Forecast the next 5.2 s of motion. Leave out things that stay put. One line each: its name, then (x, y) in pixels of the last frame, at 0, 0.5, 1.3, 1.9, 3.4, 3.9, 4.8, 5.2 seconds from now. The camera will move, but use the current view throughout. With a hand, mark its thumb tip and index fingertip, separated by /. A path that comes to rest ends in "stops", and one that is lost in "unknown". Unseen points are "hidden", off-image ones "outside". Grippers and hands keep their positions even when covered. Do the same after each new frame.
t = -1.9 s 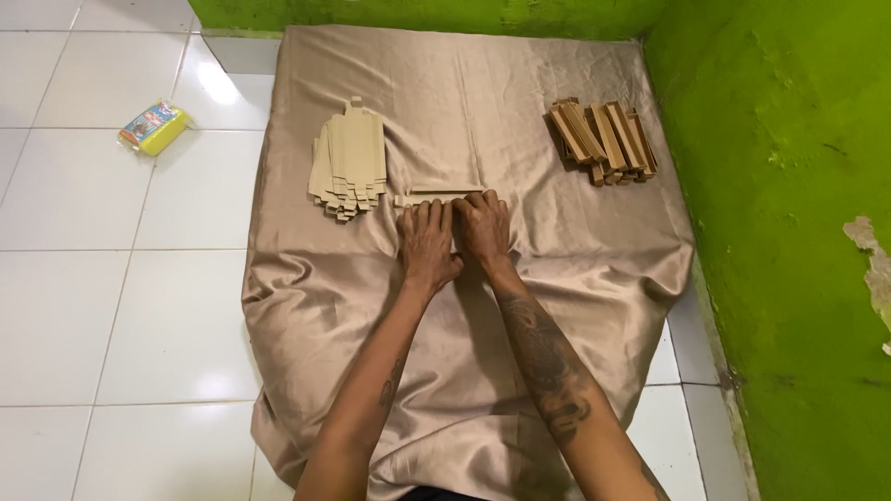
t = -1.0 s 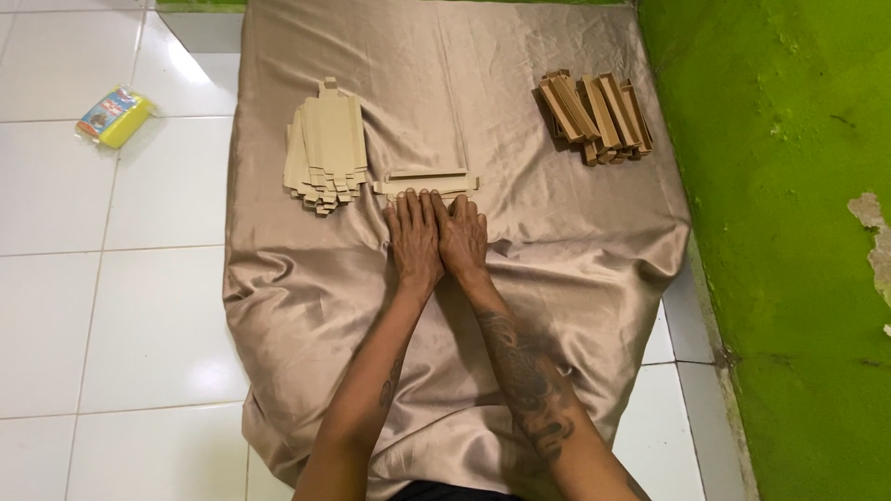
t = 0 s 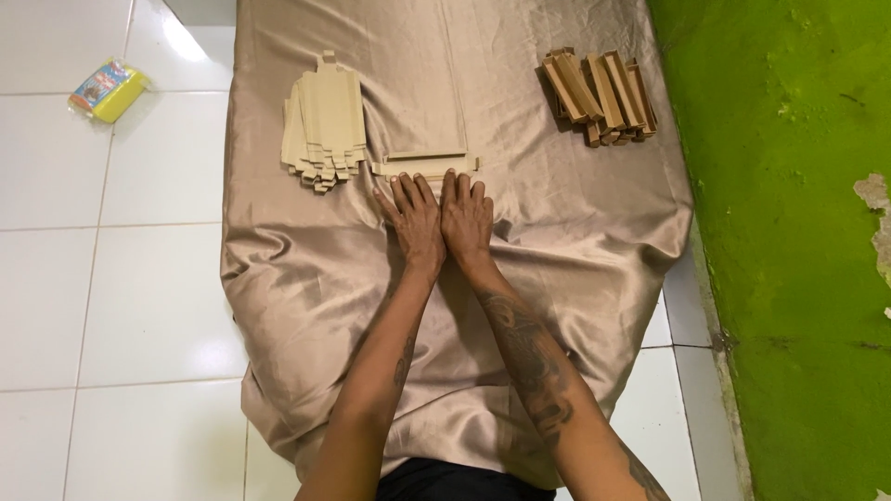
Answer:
cardboard box blank: (426, 167) (426, 168) (425, 168) (428, 185) (425, 179) (424, 180) (419, 188) (423, 195)
left hand: (423, 210)/(416, 177) (423, 208)/(417, 178) (416, 200)/(403, 172) (405, 195)/(402, 187) (434, 214)/(413, 191) (438, 215)/(404, 193) (423, 220)/(397, 185) (423, 221)/(414, 207)
right hand: (444, 205)/(451, 173) (443, 195)/(462, 173) (456, 182)/(449, 168) (453, 189)/(450, 179) (438, 213)/(431, 189) (464, 212)/(460, 189) (442, 196)/(441, 192) (438, 219)/(447, 200)

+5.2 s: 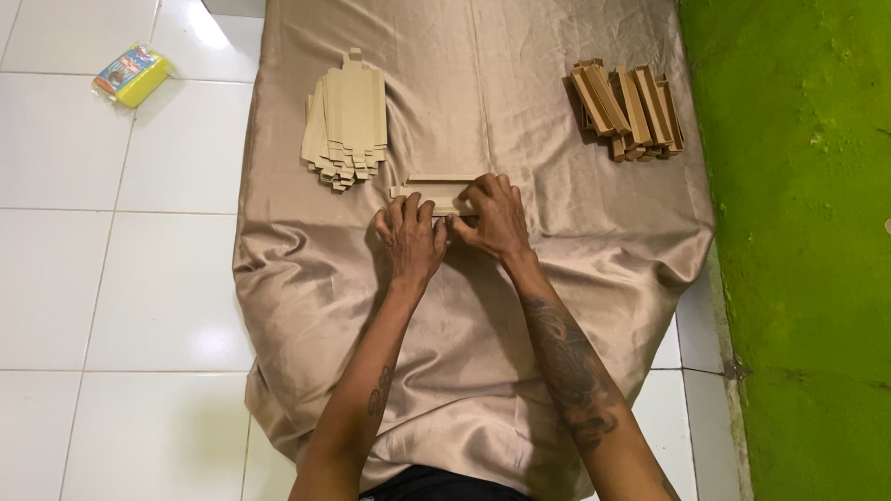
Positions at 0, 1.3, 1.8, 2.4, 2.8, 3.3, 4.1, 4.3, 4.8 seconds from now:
cardboard box blank: (441, 196) (443, 205) (444, 203) (455, 204) (455, 205) (454, 206) (457, 187) (458, 189) (443, 196)
left hand: (439, 223)/(431, 208) (441, 238)/(436, 199) (439, 233)/(432, 201) (452, 250)/(424, 198) (459, 255)/(438, 197) (462, 253)/(427, 201) (446, 204)/(440, 206) (443, 209)/(438, 210) (451, 229)/(447, 231)
right hand: (454, 221)/(465, 203) (462, 198)/(461, 201) (453, 216)/(442, 208) (481, 226)/(479, 201) (481, 221)/(471, 202) (479, 221)/(470, 200) (468, 207)/(498, 184) (455, 203)/(484, 174) (461, 206)/(473, 176)

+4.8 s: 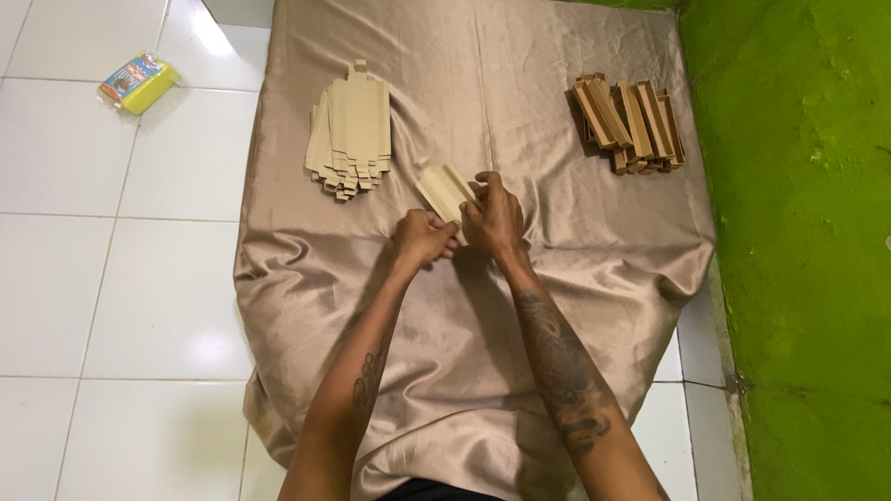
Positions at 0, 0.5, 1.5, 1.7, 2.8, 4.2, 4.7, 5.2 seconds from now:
left hand: (455, 231)/(450, 234) (425, 205)/(433, 186) (437, 221)/(434, 206) (458, 245)/(445, 210) (454, 240)/(434, 195) (430, 196)/(431, 193) (425, 194)/(431, 179) (433, 197)/(431, 199)
right hand: (464, 209)/(477, 180) (470, 201)/(462, 194) (467, 222)/(459, 205) (466, 234)/(457, 217) (453, 203)/(442, 192) (449, 196)/(450, 194) (453, 196)/(449, 193) (455, 203)/(452, 202)

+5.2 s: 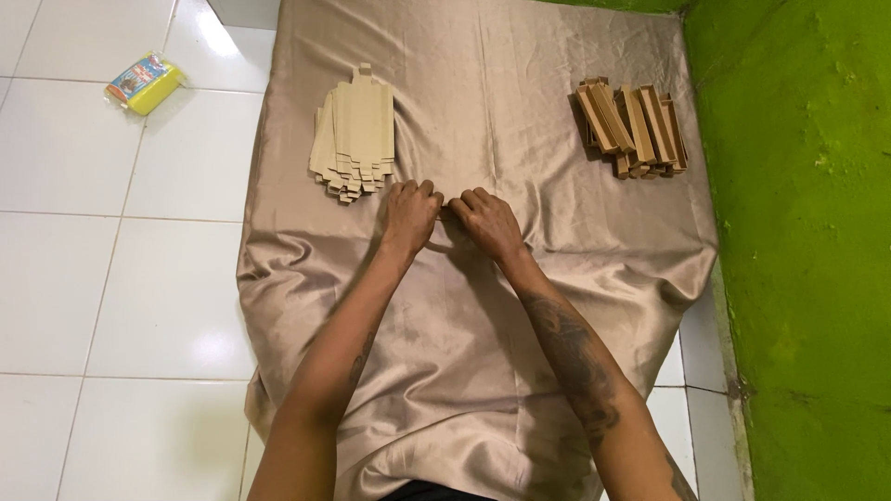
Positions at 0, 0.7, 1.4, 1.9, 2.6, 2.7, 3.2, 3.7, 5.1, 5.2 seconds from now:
cardboard box blank: (444, 210) (449, 206) (452, 205) (449, 210) (452, 202) (456, 209) (455, 219) (456, 228) (463, 236) (463, 236)
left hand: (438, 205)/(436, 206) (427, 193)/(434, 193) (433, 206)/(433, 207) (429, 208)/(433, 206) (449, 228)/(436, 219) (456, 232)/(446, 220) (457, 208)/(452, 188) (458, 215)/(460, 193) (462, 222)/(454, 198) (462, 222)/(454, 198)
right hand: (461, 211)/(457, 210) (479, 206)/(474, 205) (472, 208)/(471, 207) (473, 211)/(475, 207) (475, 197)/(490, 177) (458, 210)/(481, 180) (464, 197)/(468, 179) (465, 203)/(460, 197) stops

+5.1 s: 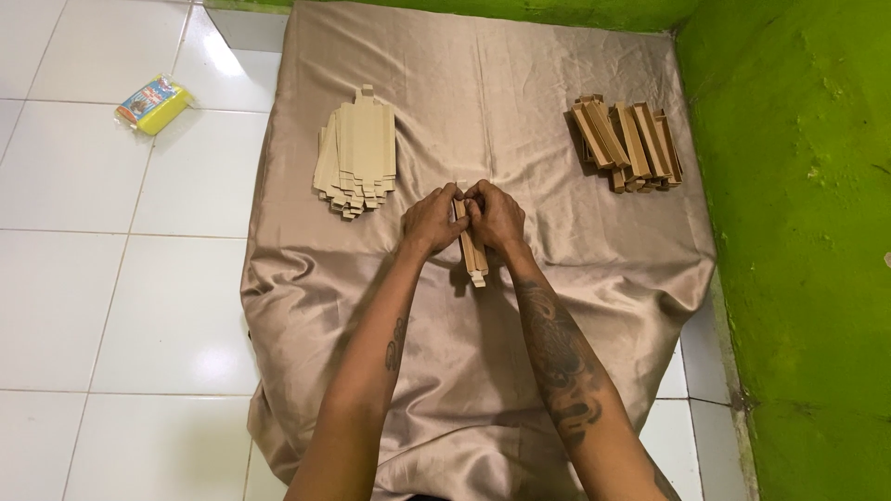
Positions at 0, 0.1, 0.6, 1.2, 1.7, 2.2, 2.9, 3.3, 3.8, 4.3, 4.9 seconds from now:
left hand: (467, 223)/(459, 201) (467, 223)/(459, 201) (468, 222)/(458, 200) (468, 223)/(458, 201) (469, 223)/(458, 201) (466, 224)/(461, 202) (466, 223)/(458, 200) (466, 223)/(459, 199) (464, 216)/(462, 202) (459, 203)/(454, 195) (467, 212)/(454, 200)

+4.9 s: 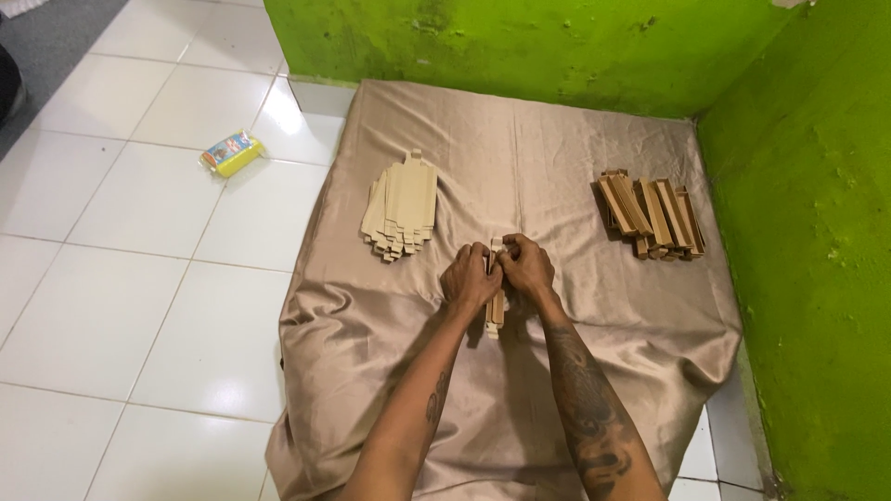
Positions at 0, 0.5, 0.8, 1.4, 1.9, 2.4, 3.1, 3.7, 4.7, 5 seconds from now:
left hand: (498, 269)/(487, 257) (498, 269)/(492, 253) (498, 269)/(490, 252) (496, 268)/(489, 252) (495, 269)/(492, 255) (494, 261)/(496, 252) (503, 273)/(499, 247) (492, 272)/(495, 245) (489, 274)/(490, 227) (501, 263)/(484, 235)

